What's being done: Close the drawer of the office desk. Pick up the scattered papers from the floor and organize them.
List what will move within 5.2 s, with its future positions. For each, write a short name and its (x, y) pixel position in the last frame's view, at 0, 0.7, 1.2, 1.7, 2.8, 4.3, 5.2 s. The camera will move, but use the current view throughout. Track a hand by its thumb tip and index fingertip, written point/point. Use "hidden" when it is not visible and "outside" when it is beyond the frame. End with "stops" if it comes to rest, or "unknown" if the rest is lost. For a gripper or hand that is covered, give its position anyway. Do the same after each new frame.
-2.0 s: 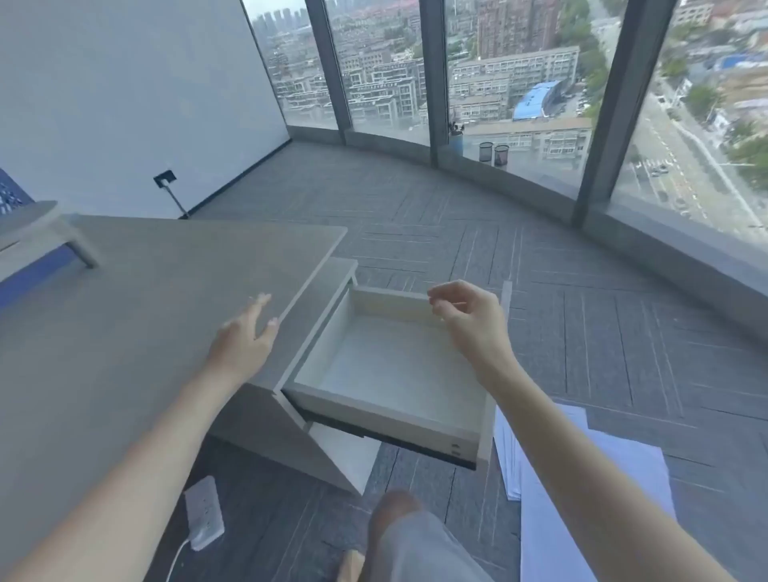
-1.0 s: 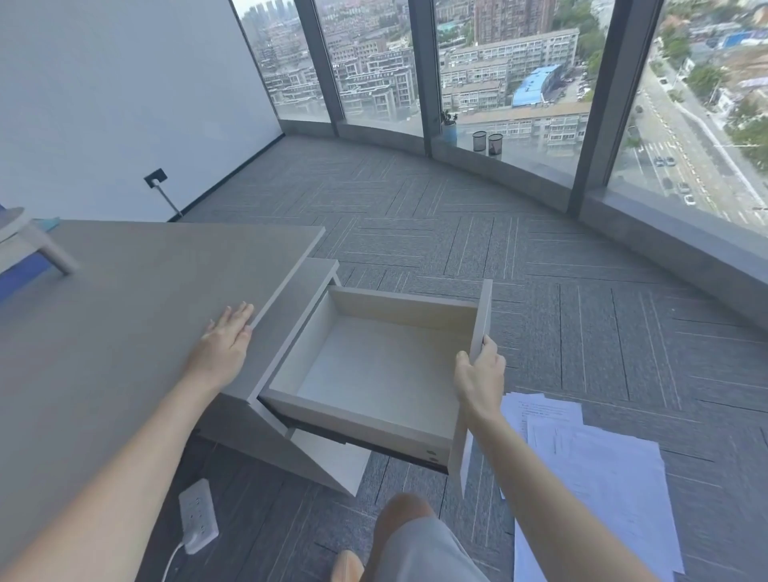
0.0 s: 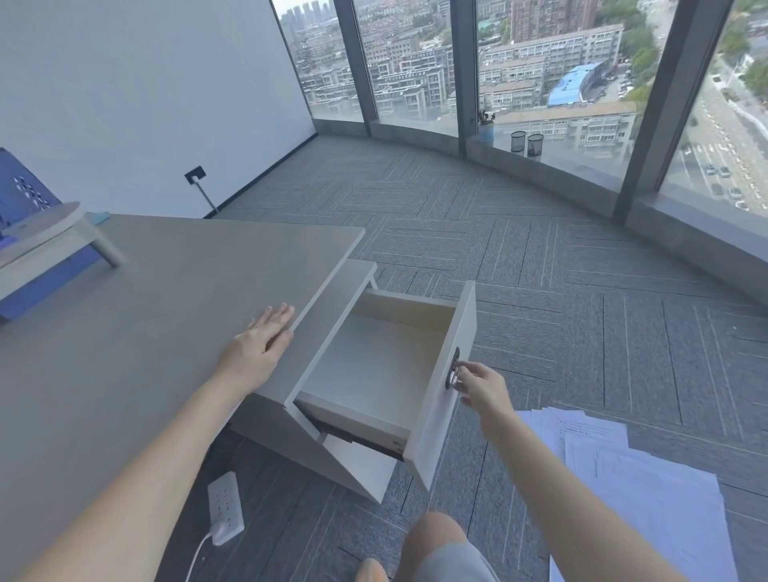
light grey desk drawer: (394, 368) (390, 367) (369, 358) (358, 355) (341, 345) (351, 338) (351, 338)
left hand: (288, 330)/(293, 306) (287, 330)/(291, 307) (288, 328)/(293, 306) (288, 328)/(292, 306) (287, 329)/(292, 304) (423, 320)/(421, 293) (708, 367)/(709, 345)
right hand: (461, 369)/(455, 366) (431, 373)/(429, 381) (391, 367)/(389, 374) (368, 361)/(366, 366) (348, 351)/(347, 362) (497, 370)/(494, 355) outside

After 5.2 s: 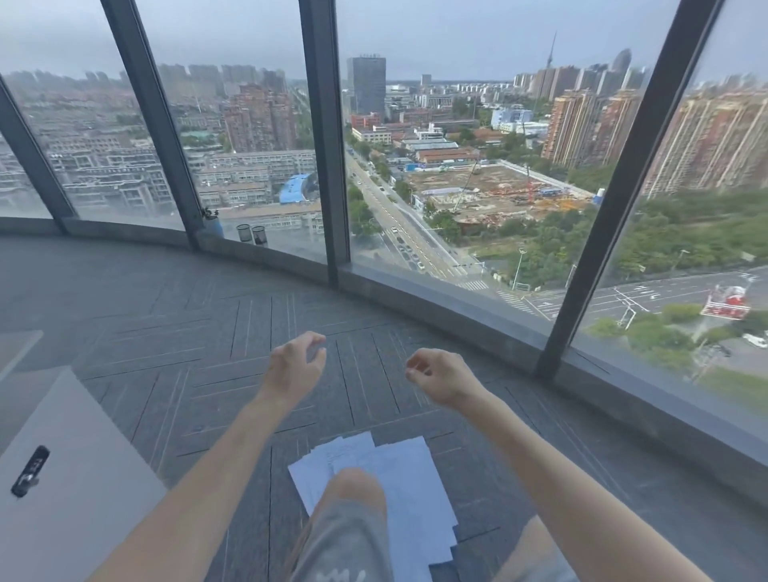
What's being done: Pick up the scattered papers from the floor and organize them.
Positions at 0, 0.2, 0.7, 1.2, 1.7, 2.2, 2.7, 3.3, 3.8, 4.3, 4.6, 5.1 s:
stack of white printed papers: (396, 494) (396, 494) (396, 494) (396, 494) (396, 494) (396, 494) (396, 494) (374, 518) (376, 512) (374, 513) (371, 510) (366, 512)
left hand: (321, 351)/(323, 340) (342, 352)/(344, 342) (358, 364)/(358, 359) (354, 396)/(353, 390) (337, 442)/(333, 438) (342, 471)/(339, 466) (354, 501)/(337, 486) (353, 509)/(315, 493) (340, 498)/(306, 499) (326, 507)/(326, 501) (331, 516)/(332, 507) (348, 507)/(341, 501)
right hand: (409, 371)/(408, 369) (420, 372)/(419, 370) (420, 378)/(417, 379) (420, 393)/(417, 397) (403, 424)/(401, 426) (403, 455)/(402, 455) (409, 479)/(421, 464) (388, 500)/(410, 466) (390, 501)/(413, 465) (403, 490)/(420, 472) (406, 480)/(407, 477) (393, 495)/(395, 493)

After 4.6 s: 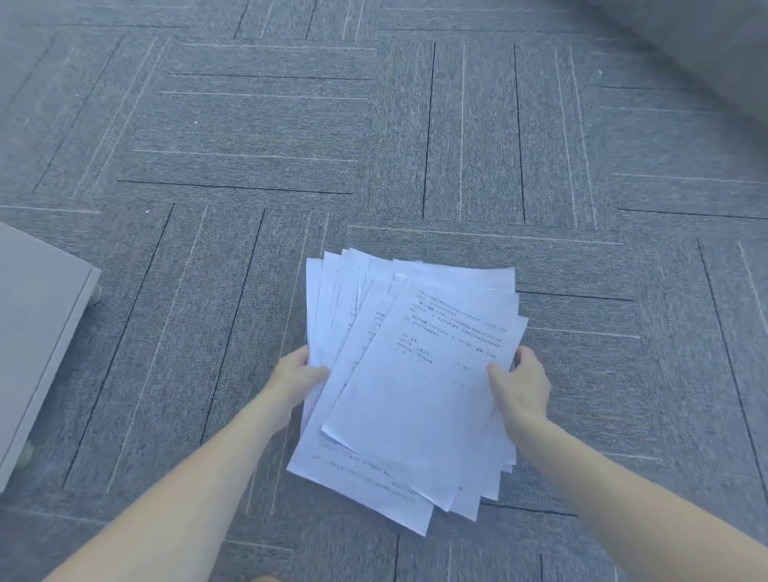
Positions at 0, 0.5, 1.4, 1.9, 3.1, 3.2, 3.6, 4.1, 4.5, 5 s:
stack of white printed papers: (408, 382) (398, 381) (401, 381) (404, 342) (406, 291) (408, 292) (408, 294) (414, 291) (415, 272) (349, 210)
left hand: (328, 371)/(336, 354) (364, 370)/(356, 350) (358, 374)/(363, 365) (360, 358)/(359, 353) (369, 316)/(355, 282) (373, 310)/(358, 273) (364, 325)/(354, 285) (362, 311)/(355, 294) (365, 287)/(361, 286) (291, 204)/(300, 201)
right hand: (497, 364)/(501, 355) (459, 380)/(464, 374) (458, 372)/(457, 362) (470, 367)/(452, 344) (462, 304)/(479, 266) (473, 290)/(480, 265) (459, 315)/(457, 287) (472, 312)/(475, 283) (469, 298)/(455, 288) (469, 232)/(451, 240)

